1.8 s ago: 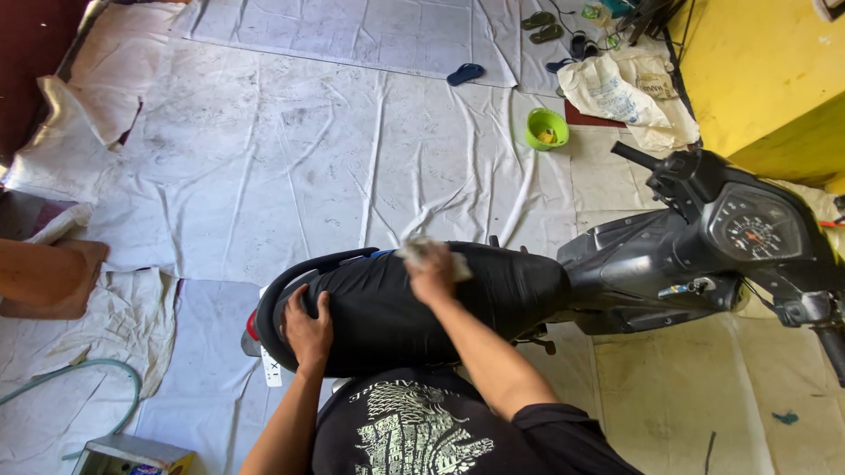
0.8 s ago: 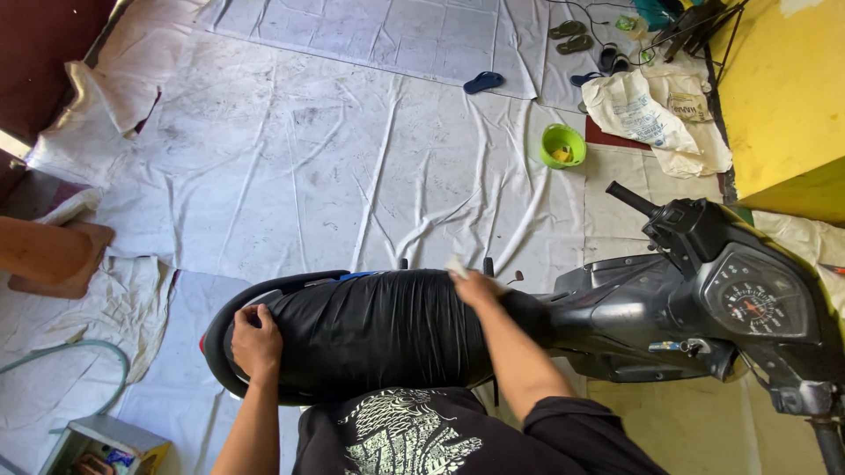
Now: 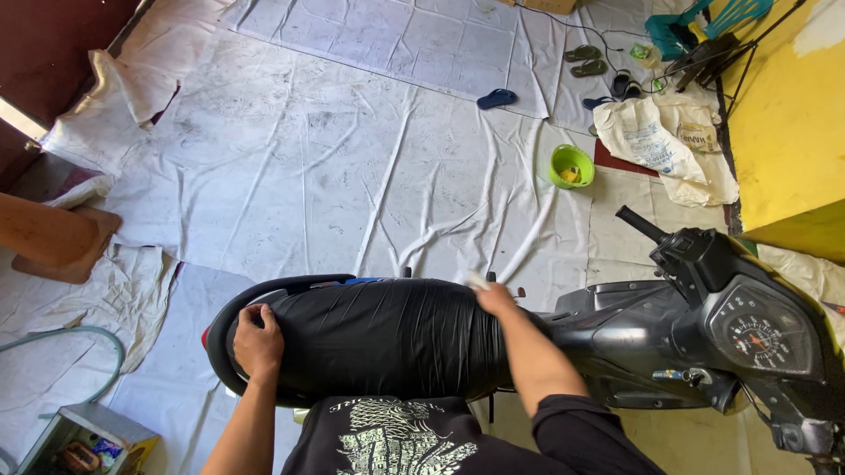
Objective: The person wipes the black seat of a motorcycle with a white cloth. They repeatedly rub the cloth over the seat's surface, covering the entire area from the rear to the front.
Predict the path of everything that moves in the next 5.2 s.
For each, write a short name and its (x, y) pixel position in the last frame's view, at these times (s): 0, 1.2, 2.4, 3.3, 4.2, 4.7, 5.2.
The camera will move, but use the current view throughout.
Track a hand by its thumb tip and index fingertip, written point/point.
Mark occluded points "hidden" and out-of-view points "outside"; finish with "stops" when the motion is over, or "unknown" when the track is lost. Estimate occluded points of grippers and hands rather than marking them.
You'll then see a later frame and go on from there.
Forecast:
white cloth: (477, 282) (291, 307) (378, 381) (351, 369) (368, 337) (444, 291) (513, 283)
right hand: (474, 288)/(485, 292) (300, 324)/(286, 306) (395, 392)/(370, 370) (356, 379)/(343, 363) (381, 354)/(361, 334) (426, 294)/(428, 285) (511, 292)/(511, 292)

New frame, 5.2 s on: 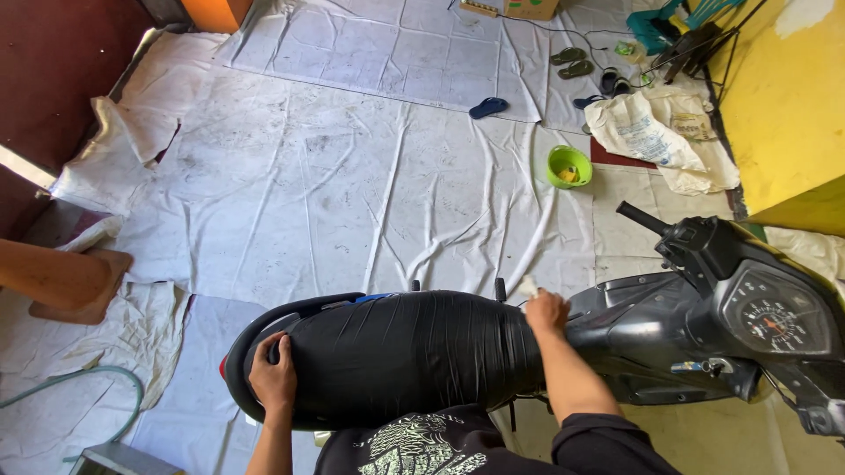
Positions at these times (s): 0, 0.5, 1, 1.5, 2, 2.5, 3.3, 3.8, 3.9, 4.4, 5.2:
white cloth: (529, 288) (415, 305) (475, 290) (389, 309) (342, 307) (405, 282) (341, 394) (459, 381) (453, 364) (319, 383) (306, 380)
left hand: (283, 340)/(281, 338) (278, 333)/(270, 343) (288, 329)/(279, 338) (284, 332)/(281, 336) (286, 322)/(294, 324) (290, 329)/(295, 324) (282, 340)/(280, 327) (286, 345)/(278, 327) (290, 351)/(275, 329) (316, 374)/(320, 371) (289, 356)/(287, 362)
right hand: (529, 296)/(528, 296) (404, 313)/(399, 296) (473, 297)/(478, 293) (408, 316)/(394, 304) (348, 319)/(336, 308) (413, 293)/(409, 284) (350, 405)/(313, 403) (470, 394)/(449, 374) (463, 379)/(452, 356) (310, 372)/(326, 355) (326, 365)/(327, 354)

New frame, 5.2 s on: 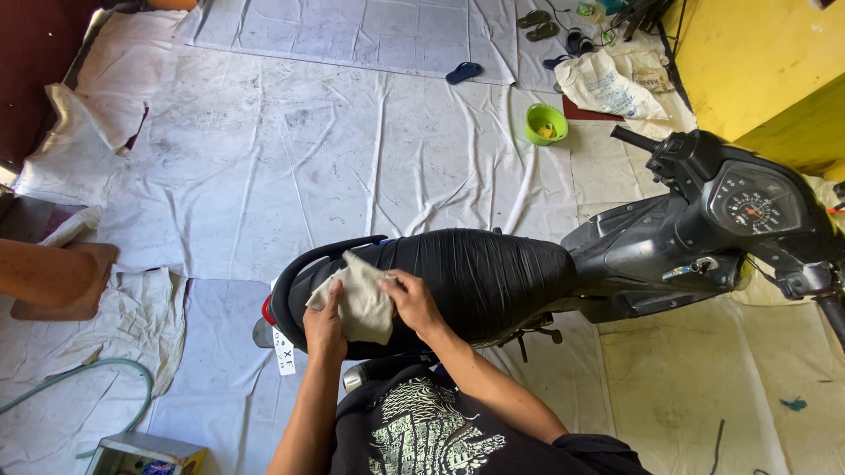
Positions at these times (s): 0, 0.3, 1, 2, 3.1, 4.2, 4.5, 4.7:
white cloth: (359, 300) (382, 255) (349, 271) (362, 270) (445, 287) (386, 271) (309, 272) (387, 273)
left hand: (341, 279)/(335, 289) (329, 276)/(334, 269) (369, 296)/(380, 263) (372, 305)/(392, 271) (423, 290)/(430, 270) (379, 293)/(390, 281) (319, 292)/(310, 266) (403, 303)/(401, 267)
right hand: (379, 282)/(377, 275) (374, 273)/(373, 262) (426, 286)/(421, 281) (428, 280)/(422, 276) (481, 265)/(472, 267) (503, 263)/(491, 267) stops

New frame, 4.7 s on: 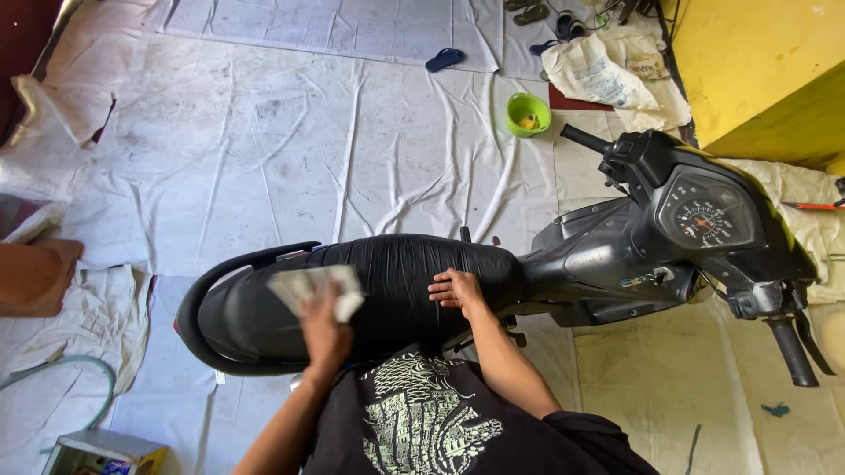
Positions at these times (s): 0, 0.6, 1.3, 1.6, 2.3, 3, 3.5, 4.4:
white cloth: (318, 289) (191, 292) (237, 291) (240, 290) (287, 273) (334, 260) (348, 242) (317, 256)
left hand: (335, 320)/(334, 283) (197, 295)/(201, 288) (257, 324)/(238, 292) (246, 326)/(234, 292) (294, 303)/(298, 264) (323, 276)/(334, 254) (350, 256)/(346, 244) (307, 275)/(326, 247)
right hand: (446, 273)/(437, 276) (434, 274)/(429, 273) (435, 275)/(429, 273) (433, 275)/(427, 274) (434, 275)/(429, 273) (435, 280)/(428, 277) (436, 279)/(429, 278) (404, 277)/(406, 285)

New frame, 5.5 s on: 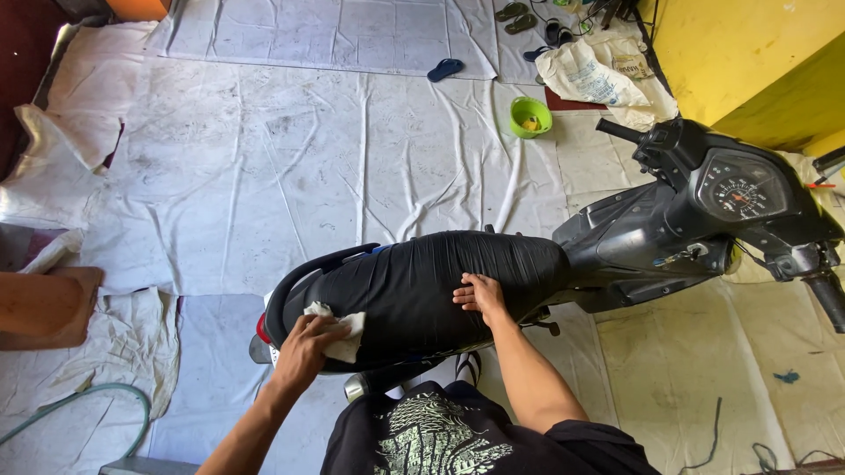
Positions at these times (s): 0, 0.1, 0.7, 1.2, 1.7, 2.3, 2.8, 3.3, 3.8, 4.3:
white cloth: (338, 331) (350, 334) (350, 352) (373, 359) (425, 354) (407, 282) (346, 261) (391, 258) (339, 266) (418, 240)
left hand: (330, 344)/(350, 327) (353, 343)/(367, 328) (349, 362)/(364, 349) (379, 365)/(385, 348) (421, 360)/(425, 341) (414, 305)/(420, 276) (349, 278)/(337, 254) (397, 283)/(398, 252) (341, 278)/(338, 265) (418, 256)/(418, 235)

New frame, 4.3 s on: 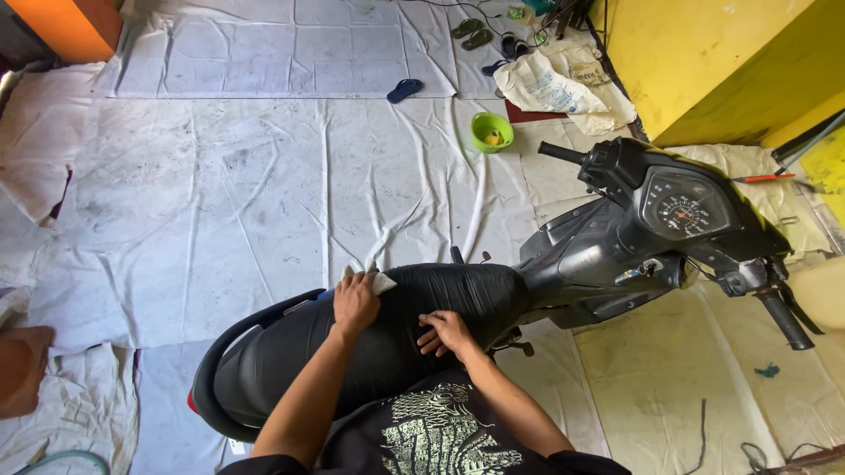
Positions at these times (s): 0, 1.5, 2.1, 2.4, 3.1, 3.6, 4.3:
white cloth: (371, 281) (282, 332) (325, 334) (347, 300) (327, 302) (323, 329) (350, 348)
left hand: (372, 298)/(372, 275) (290, 355)/(288, 320) (328, 361)/(338, 330) (358, 317)/(357, 291) (334, 314)/(334, 291) (333, 353)/(340, 325) (347, 366)/(363, 345)

